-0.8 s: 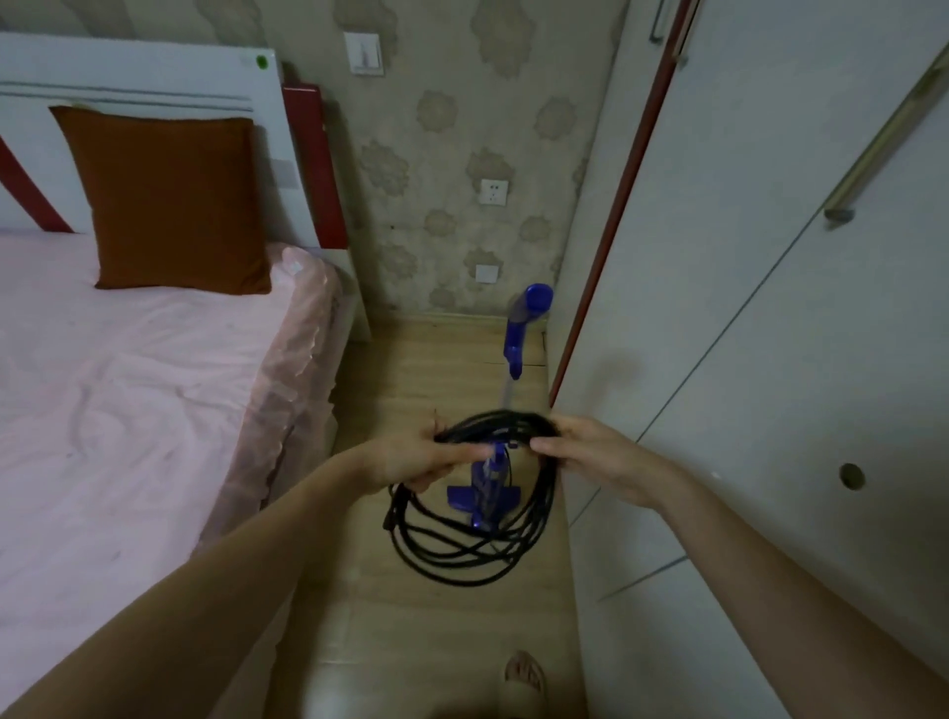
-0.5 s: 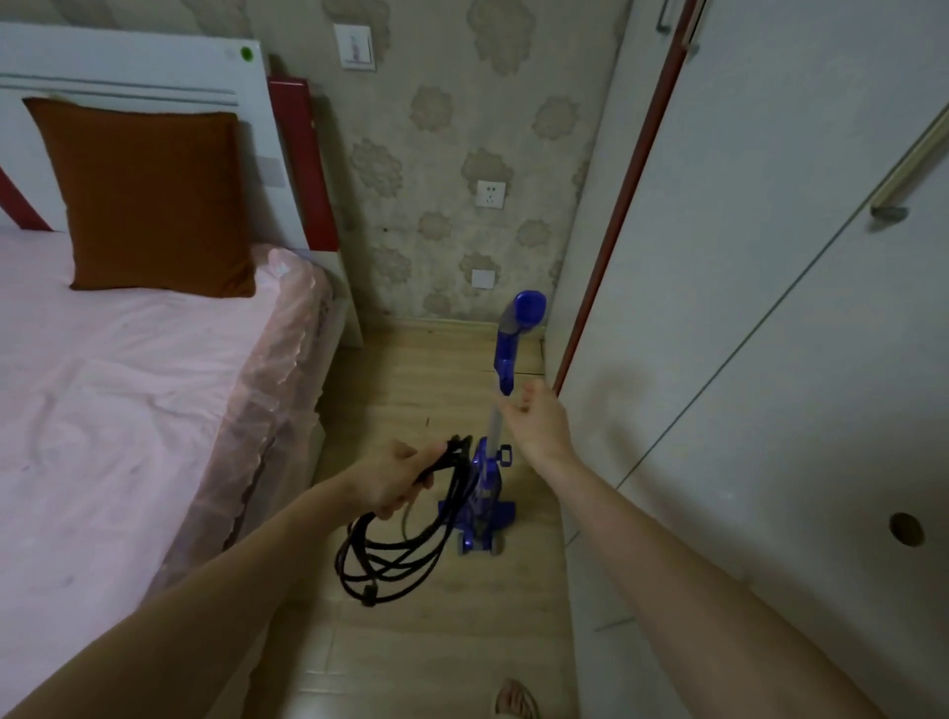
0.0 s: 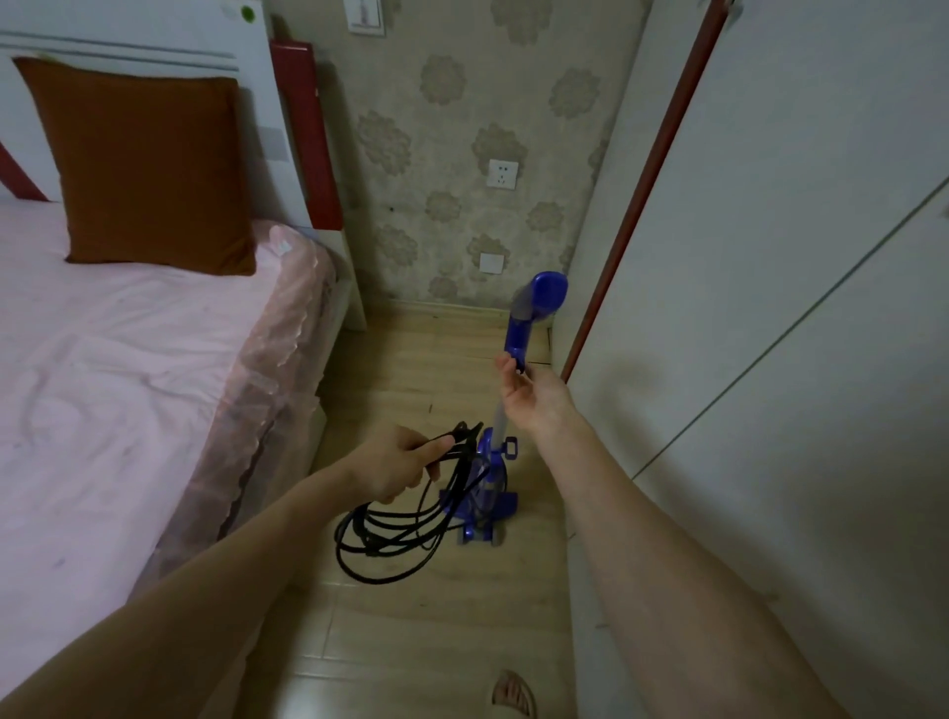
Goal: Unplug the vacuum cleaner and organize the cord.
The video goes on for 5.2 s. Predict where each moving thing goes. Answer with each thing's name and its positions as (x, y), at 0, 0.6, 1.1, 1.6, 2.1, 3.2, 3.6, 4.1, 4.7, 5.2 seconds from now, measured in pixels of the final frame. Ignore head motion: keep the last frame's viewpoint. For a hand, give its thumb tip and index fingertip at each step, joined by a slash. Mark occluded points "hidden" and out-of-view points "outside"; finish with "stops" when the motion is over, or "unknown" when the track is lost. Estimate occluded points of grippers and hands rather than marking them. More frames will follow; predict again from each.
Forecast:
blue stick vacuum cleaner: (498, 426) (498, 426) (498, 426) (498, 426) (498, 426) (511, 389) (384, 455) outside hidden hidden
coiled black power cord: (411, 507) (417, 498) (440, 483) (519, 446) (512, 404) (500, 397) (370, 455) outside hidden hidden
left hand: (451, 432)/(437, 473) (460, 423)/(449, 461) (481, 444)/(470, 457) (503, 377)/(506, 368) (503, 344)/(505, 337) (517, 280)/(508, 261) (274, 321)/(275, 321) unknown
right hand: (519, 361)/(504, 358) (499, 361)/(513, 355) (531, 358)/(533, 356) (545, 382)/(540, 366) (541, 341)/(536, 346) (511, 377)/(509, 339) (358, 421)/(331, 376) outside unknown

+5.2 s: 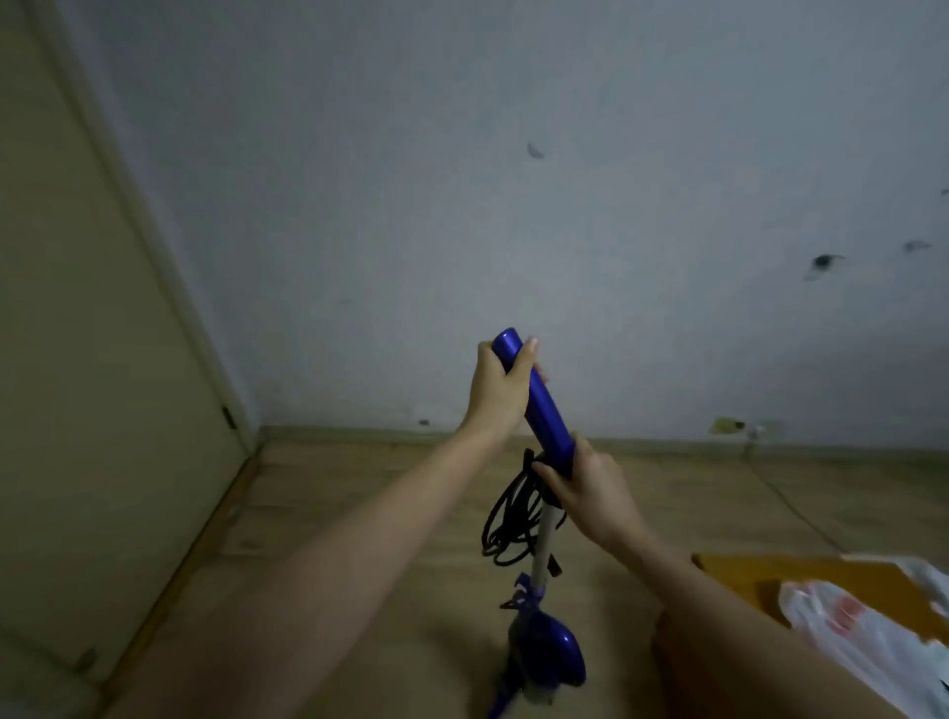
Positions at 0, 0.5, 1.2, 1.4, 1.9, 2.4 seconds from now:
blue stick vacuum cleaner: (544, 534) (452, 358) (392, 300) (376, 290) stops
coiled black power cord: (519, 514) (431, 335) (380, 286) (365, 272) (368, 283) (374, 281)
left hand: (533, 339)/(519, 352) (447, 237)/(451, 249) (386, 227)/(391, 232) (375, 223)/(382, 228) (377, 238)/(382, 239) (383, 227)/(385, 236)
right hand: (536, 463)/(549, 454) (442, 306)/(458, 304) (383, 278)/(387, 271) (367, 266)/(372, 259) (370, 278)/(376, 277) (375, 271)/(384, 272)

